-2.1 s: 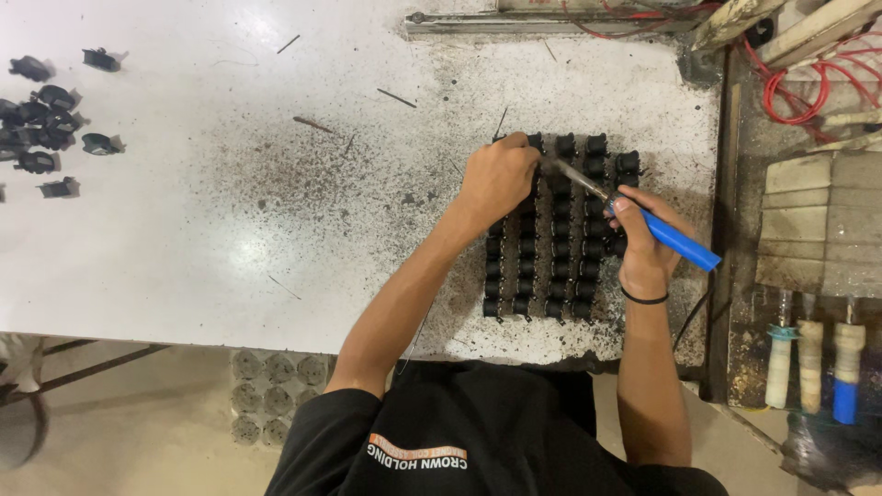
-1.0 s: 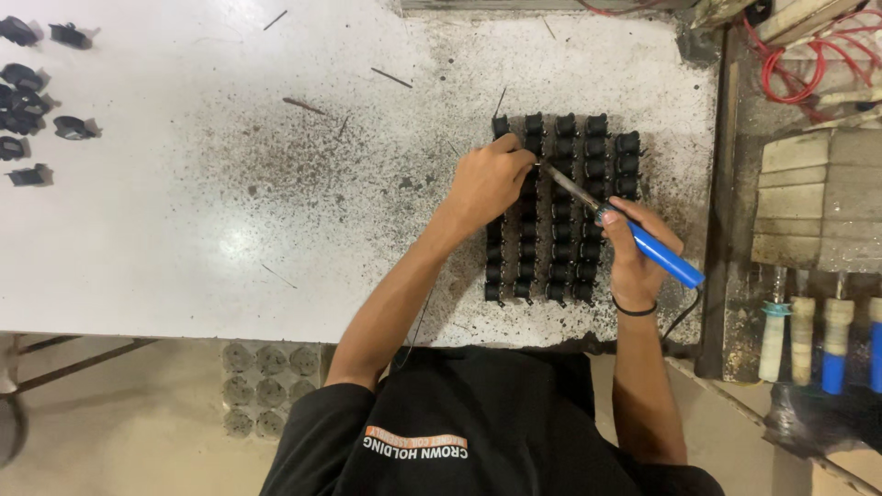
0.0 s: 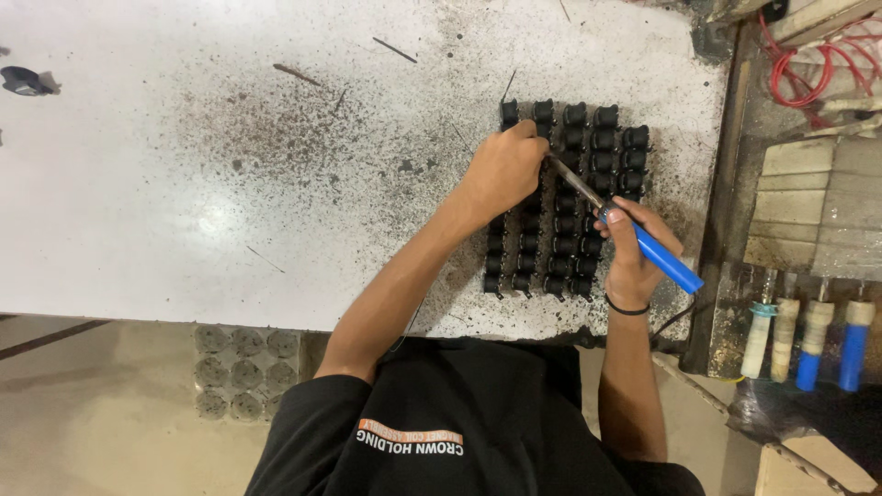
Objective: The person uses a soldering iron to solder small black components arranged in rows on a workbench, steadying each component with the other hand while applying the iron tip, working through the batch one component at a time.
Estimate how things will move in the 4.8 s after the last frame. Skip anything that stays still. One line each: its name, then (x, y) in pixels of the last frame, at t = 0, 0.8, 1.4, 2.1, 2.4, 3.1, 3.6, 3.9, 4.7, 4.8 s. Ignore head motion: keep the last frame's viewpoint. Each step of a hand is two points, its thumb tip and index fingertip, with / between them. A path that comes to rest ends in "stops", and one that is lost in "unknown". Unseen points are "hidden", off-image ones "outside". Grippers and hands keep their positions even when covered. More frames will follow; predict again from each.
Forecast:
blue-handled soldering iron: (624, 222) (631, 221) (629, 244) (627, 238) (628, 236) (623, 242) (664, 244) (625, 265) (629, 252) (629, 257)
left hand: (535, 155)/(535, 156) (536, 156)/(537, 154) (526, 182)/(525, 175) (528, 184)/(531, 179) (527, 178)/(536, 173) (528, 177)/(531, 175) (521, 178)/(521, 170) (522, 208)/(531, 197) stops
right hand: (617, 211)/(619, 199) (622, 210)/(628, 197) (621, 230)/(624, 217) (614, 225)/(616, 213) (619, 220)/(619, 211) (613, 227)/(616, 215) (663, 233)/(660, 220) (615, 255)/(617, 242) (621, 241)/(617, 230) (618, 244)/(616, 232)

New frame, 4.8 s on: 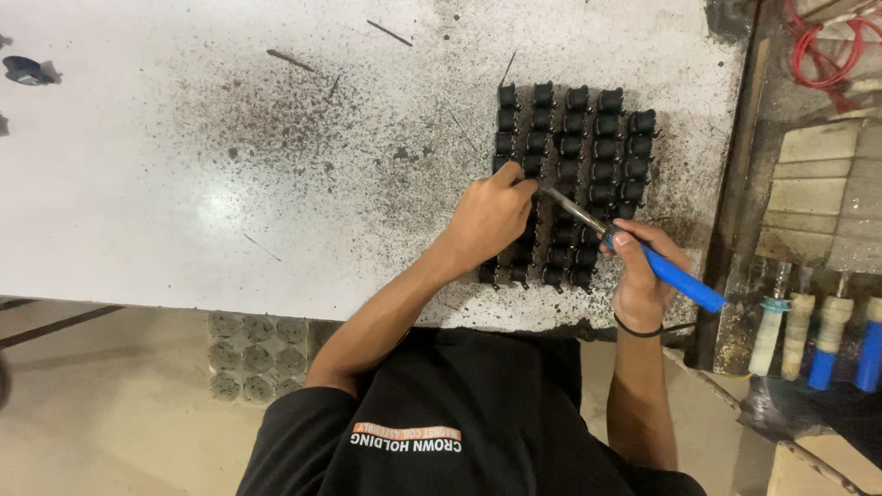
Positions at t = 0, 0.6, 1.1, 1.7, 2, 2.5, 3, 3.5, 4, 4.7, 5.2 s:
blue-handled soldering iron: (634, 248) (633, 249) (629, 254) (632, 280) (631, 277) (633, 272) (633, 273) (636, 276) (630, 273) (618, 260) (601, 264)
left hand: (525, 200)/(530, 192) (524, 195)/(531, 188) (525, 191)/(531, 182) (519, 219)/(531, 206) (521, 221)/(530, 210) (520, 222)/(530, 211) (521, 216)/(529, 211) (519, 218)/(526, 214) (523, 213)/(531, 204) (514, 196)/(529, 183) (521, 190)/(528, 183)
right hand: (623, 235)/(621, 223) (623, 239)/(624, 225) (604, 250)/(614, 230) (620, 271)/(623, 255) (620, 268)/(619, 254) (630, 261)/(625, 249) (624, 260)/(623, 248) (627, 264)/(629, 251) (617, 267)/(616, 252) (603, 248)/(610, 231) (578, 254)/(589, 237)

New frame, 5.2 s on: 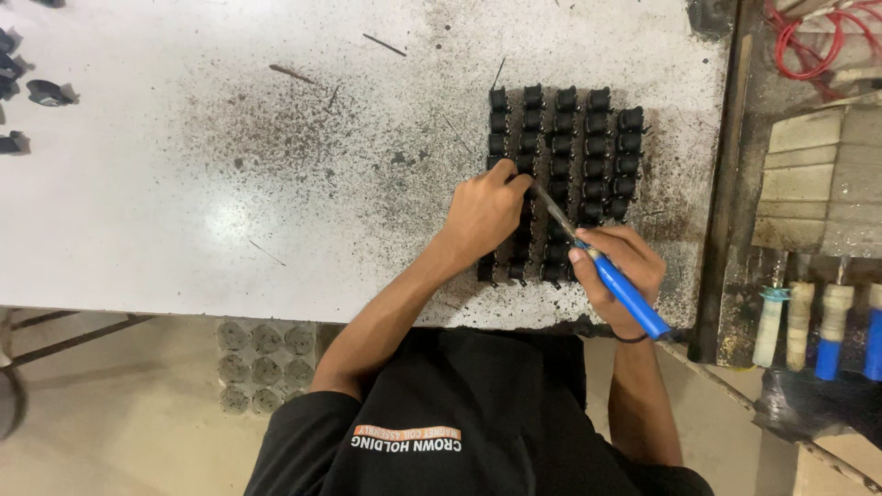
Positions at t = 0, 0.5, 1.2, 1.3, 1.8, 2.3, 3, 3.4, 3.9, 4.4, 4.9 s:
blue-handled soldering iron: (598, 259) (624, 298) (623, 299) (626, 298) (621, 301) (624, 301) (622, 334) (616, 330) (619, 325) (622, 331) (611, 332)
left hand: (517, 191)/(524, 184) (511, 229)/(520, 215) (519, 245)/(523, 236) (517, 247)/(524, 233) (519, 240)/(525, 231) (517, 240)/(522, 234) (508, 260)/(517, 248) (519, 265)/(521, 257) (513, 267)/(522, 254) stops
right hand: (575, 250)/(585, 233) (613, 288)/(613, 271) (610, 287)/(608, 272) (616, 285)/(611, 273) (608, 292)/(606, 278) (615, 291)/(617, 275) (612, 323)/(613, 306) (605, 320)/(606, 302) (611, 313)/(607, 300) (611, 316)/(613, 301) (598, 317)/(599, 301)

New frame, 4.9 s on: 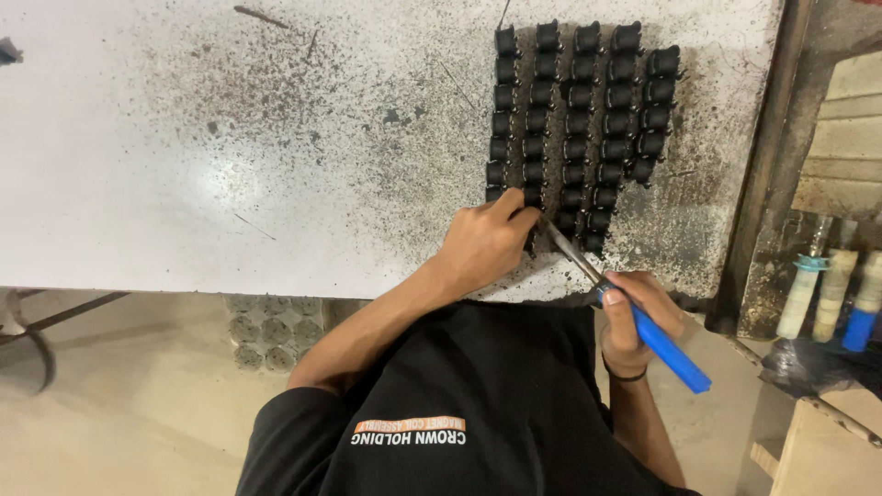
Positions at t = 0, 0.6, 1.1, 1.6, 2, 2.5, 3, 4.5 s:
blue-handled soldering iron: (626, 304) (626, 328) (618, 330) (625, 323) (621, 330) (626, 327) (700, 317) (661, 327)
left hand: (518, 229)/(529, 217) (514, 254)/(524, 240) (518, 255)/(526, 245) (515, 259)/(527, 243) (513, 254)/(525, 241) (514, 253)/(527, 240) (484, 260)/(510, 241) (543, 269)/(557, 246)
right hand: (612, 289)/(614, 271) (617, 319)/(616, 299) (608, 318)/(607, 300) (617, 312)/(612, 294) (608, 315)/(608, 297) (616, 316)/(617, 296) (706, 313)/(693, 294) (643, 312)/(638, 301)

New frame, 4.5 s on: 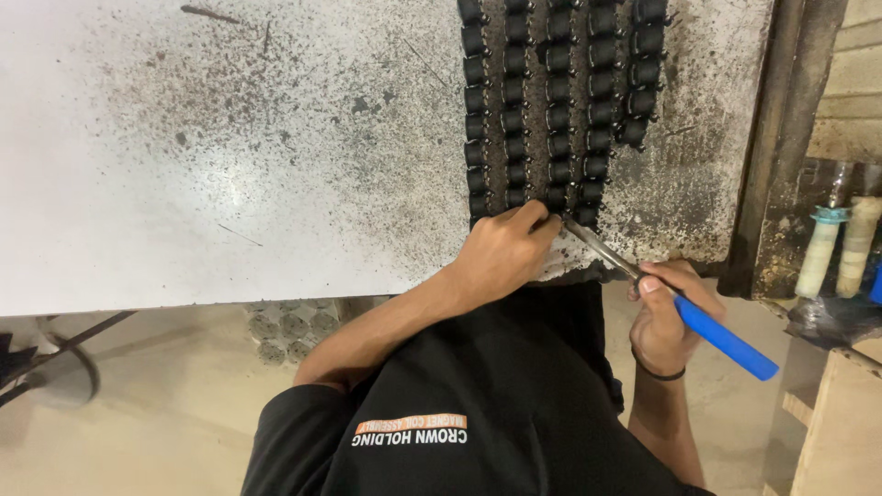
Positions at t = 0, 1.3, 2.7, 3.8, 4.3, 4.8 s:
blue-handled soldering iron: (670, 296) (707, 293) (667, 282) (681, 285) (680, 265) (667, 260)
left hand: (542, 246)/(553, 221) (527, 258)/(552, 230) (546, 216)/(562, 198) (547, 216)/(561, 193) (544, 175)/(571, 142) (550, 188)/(565, 166)
right hand: (650, 283)/(645, 271) (694, 278)/(691, 263) (649, 268)/(650, 252) (658, 264)/(664, 246) (656, 243)/(661, 229) (645, 241)/(654, 226)

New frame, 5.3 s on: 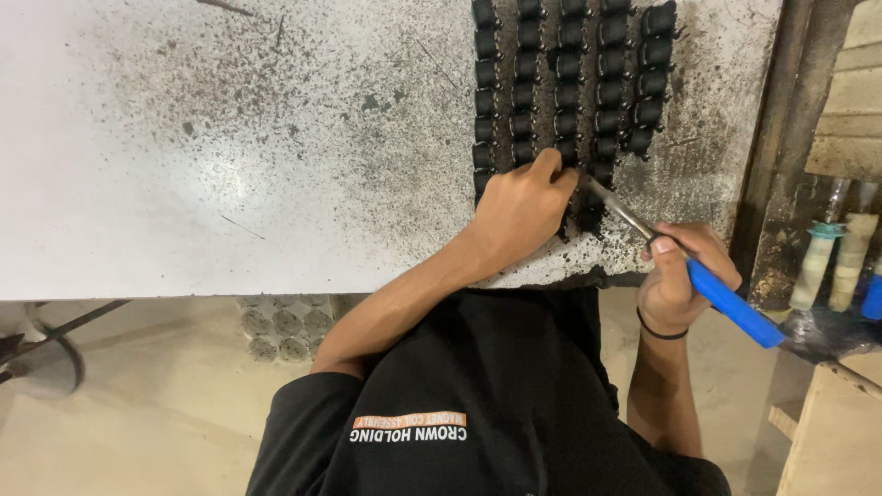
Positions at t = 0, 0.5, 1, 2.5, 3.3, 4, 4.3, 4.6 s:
blue-handled soldering iron: (682, 260) (691, 248) (687, 257) (689, 231) (694, 218) (694, 221) (704, 209) (697, 210)
left hand: (556, 193)/(567, 176) (556, 197)/(560, 183) (555, 194)/(563, 182) (548, 165)/(569, 142) (554, 170)/(568, 152) (552, 163)/(564, 151) (555, 161)/(565, 147) (547, 153)/(583, 131)
right hand: (665, 240)/(664, 228) (674, 231)/(669, 224) (674, 239)/(671, 226) (666, 210)/(668, 197) (677, 200)/(673, 190) (677, 206)/(675, 194) (681, 195)/(677, 186) (684, 188)/(693, 177)

